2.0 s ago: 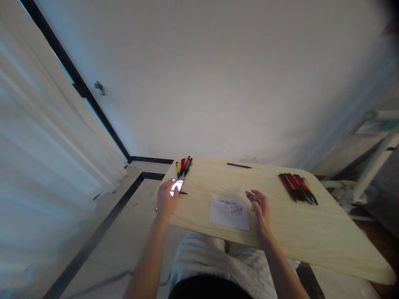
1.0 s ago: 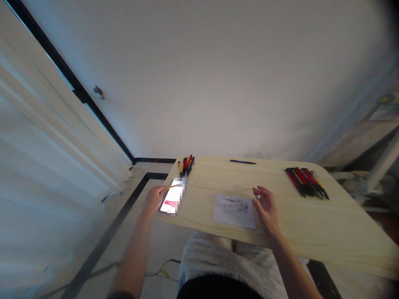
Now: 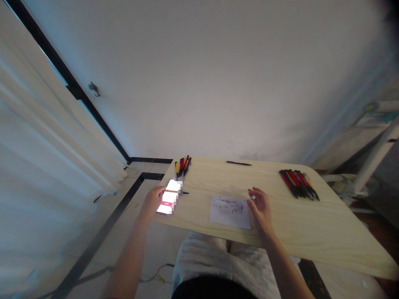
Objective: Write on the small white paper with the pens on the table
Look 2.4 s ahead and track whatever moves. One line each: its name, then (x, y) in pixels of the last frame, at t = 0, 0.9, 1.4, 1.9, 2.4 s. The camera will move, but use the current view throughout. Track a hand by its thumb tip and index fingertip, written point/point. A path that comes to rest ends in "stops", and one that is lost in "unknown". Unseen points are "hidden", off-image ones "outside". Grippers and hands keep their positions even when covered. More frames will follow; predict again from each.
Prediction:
left hand: (162, 192)/(167, 188) (167, 185)/(170, 181) (177, 178)/(180, 176) (178, 176)/(181, 169) (171, 174)/(173, 168)

